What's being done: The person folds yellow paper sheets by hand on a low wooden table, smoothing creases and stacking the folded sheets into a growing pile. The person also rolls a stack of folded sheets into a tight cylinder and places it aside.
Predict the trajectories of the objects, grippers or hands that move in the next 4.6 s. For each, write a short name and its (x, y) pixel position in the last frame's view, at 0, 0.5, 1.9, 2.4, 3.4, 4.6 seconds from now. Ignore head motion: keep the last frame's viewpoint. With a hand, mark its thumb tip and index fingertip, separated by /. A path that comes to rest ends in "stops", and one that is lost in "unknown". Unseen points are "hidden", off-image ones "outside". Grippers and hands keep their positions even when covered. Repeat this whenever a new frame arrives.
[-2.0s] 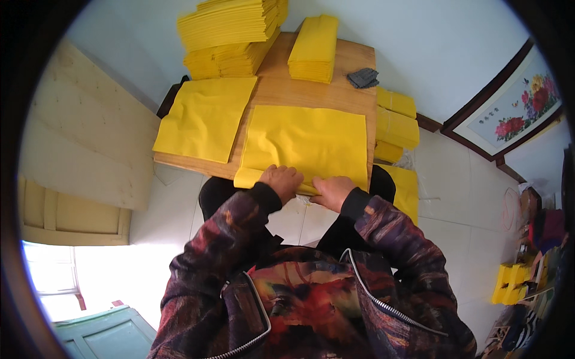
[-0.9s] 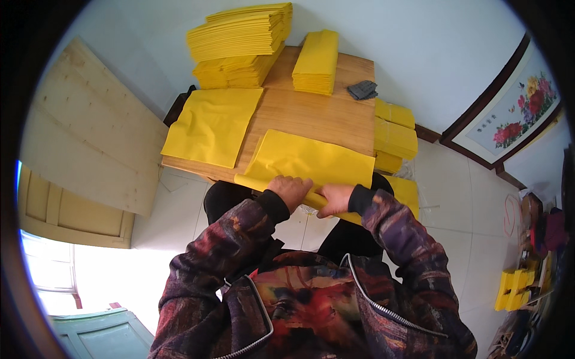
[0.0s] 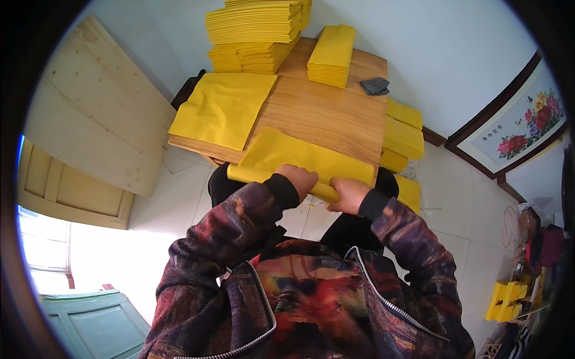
stack of yellow paper sheets: (307, 167) (315, 191) (303, 198) (301, 194) (323, 107) (340, 125)
left hand: (304, 198)/(304, 185) (300, 203)/(302, 187) (295, 191)/(300, 179) (293, 188)/(292, 182) (346, 128)/(350, 115) (343, 156)/(342, 145)
right hand: (328, 209)/(335, 193) (327, 204)/(329, 182) (309, 212)/(305, 195) (304, 216)/(302, 201) (317, 150)/(317, 126) (313, 164)/(315, 148)

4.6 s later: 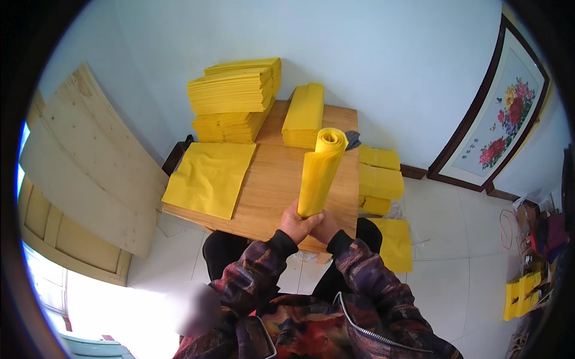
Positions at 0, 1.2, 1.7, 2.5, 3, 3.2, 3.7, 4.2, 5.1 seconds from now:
stack of yellow paper sheets: (315, 187) (305, 188) (310, 200) (304, 181) (299, 184) (307, 183) (310, 182) (315, 185) (310, 190)
left hand: (321, 216)/(319, 205) (318, 219)/(317, 212) (312, 240)/(310, 216) (311, 219)/(316, 190) (316, 221)/(316, 191) (313, 219)/(314, 194) (316, 220)/(319, 195) (313, 228)/(316, 201) (311, 233)/(316, 208)
right hand: (296, 226)/(296, 211) (295, 227)/(298, 212) (344, 186)/(344, 184) (287, 201)/(281, 180) (286, 203)/(287, 190) (292, 203)/(292, 192) (292, 204)/(293, 192) (292, 211)/(295, 198) (289, 218)/(291, 202)

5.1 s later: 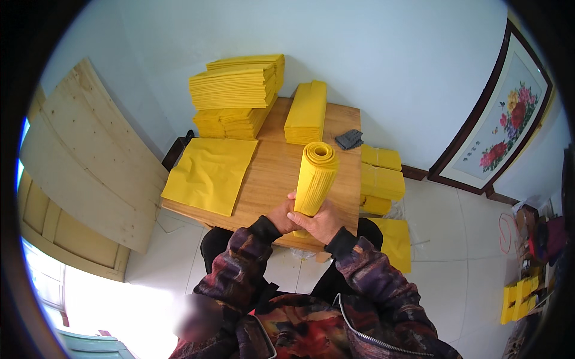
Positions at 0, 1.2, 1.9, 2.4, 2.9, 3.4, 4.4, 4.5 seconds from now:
stack of yellow paper sheets: (312, 188) (285, 200) (288, 177) (305, 189) (296, 183) (289, 214) (294, 217) (294, 217)
left hand: (312, 232)/(317, 206) (275, 195)/(274, 192) (301, 211)/(289, 173) (317, 215)/(315, 193) (311, 205)/(310, 190) (269, 208)/(294, 204) (289, 216)/(290, 207) (289, 216)/(291, 207)
right hand: (290, 215)/(293, 200) (299, 219)/(298, 192) (284, 210)/(286, 189) (290, 218)/(288, 203) (288, 221)/(288, 206) (297, 234)/(290, 233) (310, 227)/(312, 224) (311, 224)/(315, 222)

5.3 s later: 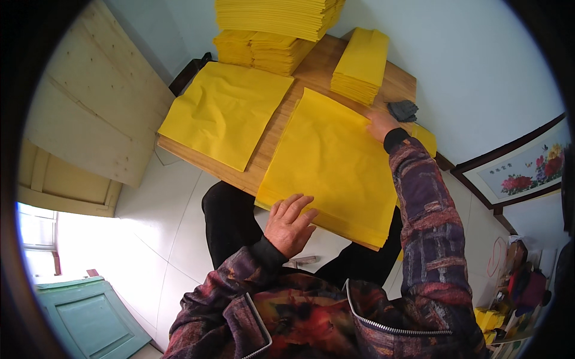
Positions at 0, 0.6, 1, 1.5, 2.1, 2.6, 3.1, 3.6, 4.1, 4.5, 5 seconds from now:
stack of yellow paper sheets: (331, 166) (322, 162) (303, 160) (303, 155) (312, 153) (304, 154) (308, 157) (310, 153) (308, 161) (306, 160) (321, 167)
right hand: (368, 126)/(366, 118) (370, 124)/(372, 119) (378, 131)/(378, 126) (379, 138)/(379, 130) (370, 130)/(373, 117) (371, 132)/(374, 121) (369, 142)/(373, 131) (368, 132)/(370, 117) (372, 137)/(374, 123) (370, 138)/(370, 128) (372, 126)/(372, 112)

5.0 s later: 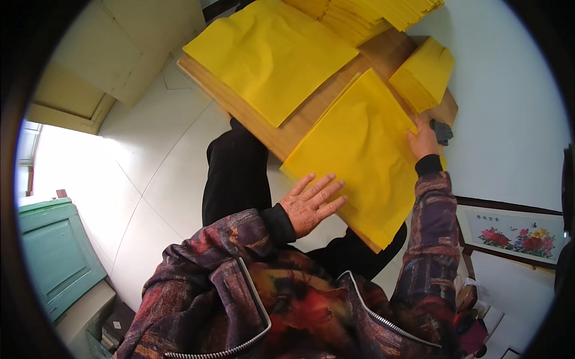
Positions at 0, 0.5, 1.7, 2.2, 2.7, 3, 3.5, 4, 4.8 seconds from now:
stack of yellow paper sheets: (361, 154) (358, 156) (357, 150) (364, 146) (365, 142) (356, 203) stops
single yellow paper sheet: hidden (300, 179) (312, 194) (269, 203) (230, 192) (239, 209) (429, 246) (481, 243) (380, 134)
left hand: (321, 212)/(336, 201) (297, 186)/(301, 190) (294, 198)/(298, 196) (202, 253)/(213, 228) (137, 251)/(143, 193) (140, 248)/(163, 169) (475, 170)/(492, 119) (526, 183)/(533, 167) (329, 136)/(331, 136)
right hand: (408, 131)/(413, 119) (408, 128)/(415, 115) (406, 125)/(413, 112) (402, 122)/(405, 111) (406, 122)/(414, 111) (387, 155)/(391, 152) (383, 248)/(364, 229) (396, 235)/(393, 210) (418, 161)/(415, 151)

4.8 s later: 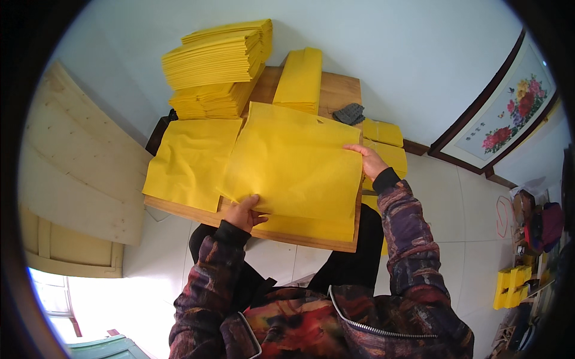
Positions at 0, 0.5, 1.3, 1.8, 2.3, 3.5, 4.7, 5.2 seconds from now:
single yellow paper sheet: (295, 163) (293, 172) (296, 172) (296, 173) (296, 174) (294, 176) stops
left hand: (254, 195)/(259, 193) (258, 201)/(262, 202) (258, 202)/(261, 204) (256, 204)/(260, 206) (253, 201)/(258, 204) (242, 210)/(251, 214) (260, 215)/(254, 192) (271, 222)/(263, 194)
right hand: (348, 154)/(341, 148) (357, 154)/(346, 148) (353, 148)/(347, 147) (354, 149)/(353, 140) (352, 179)/(359, 154) (351, 202)/(348, 177) (336, 206)/(338, 187) (325, 215)/(326, 198)

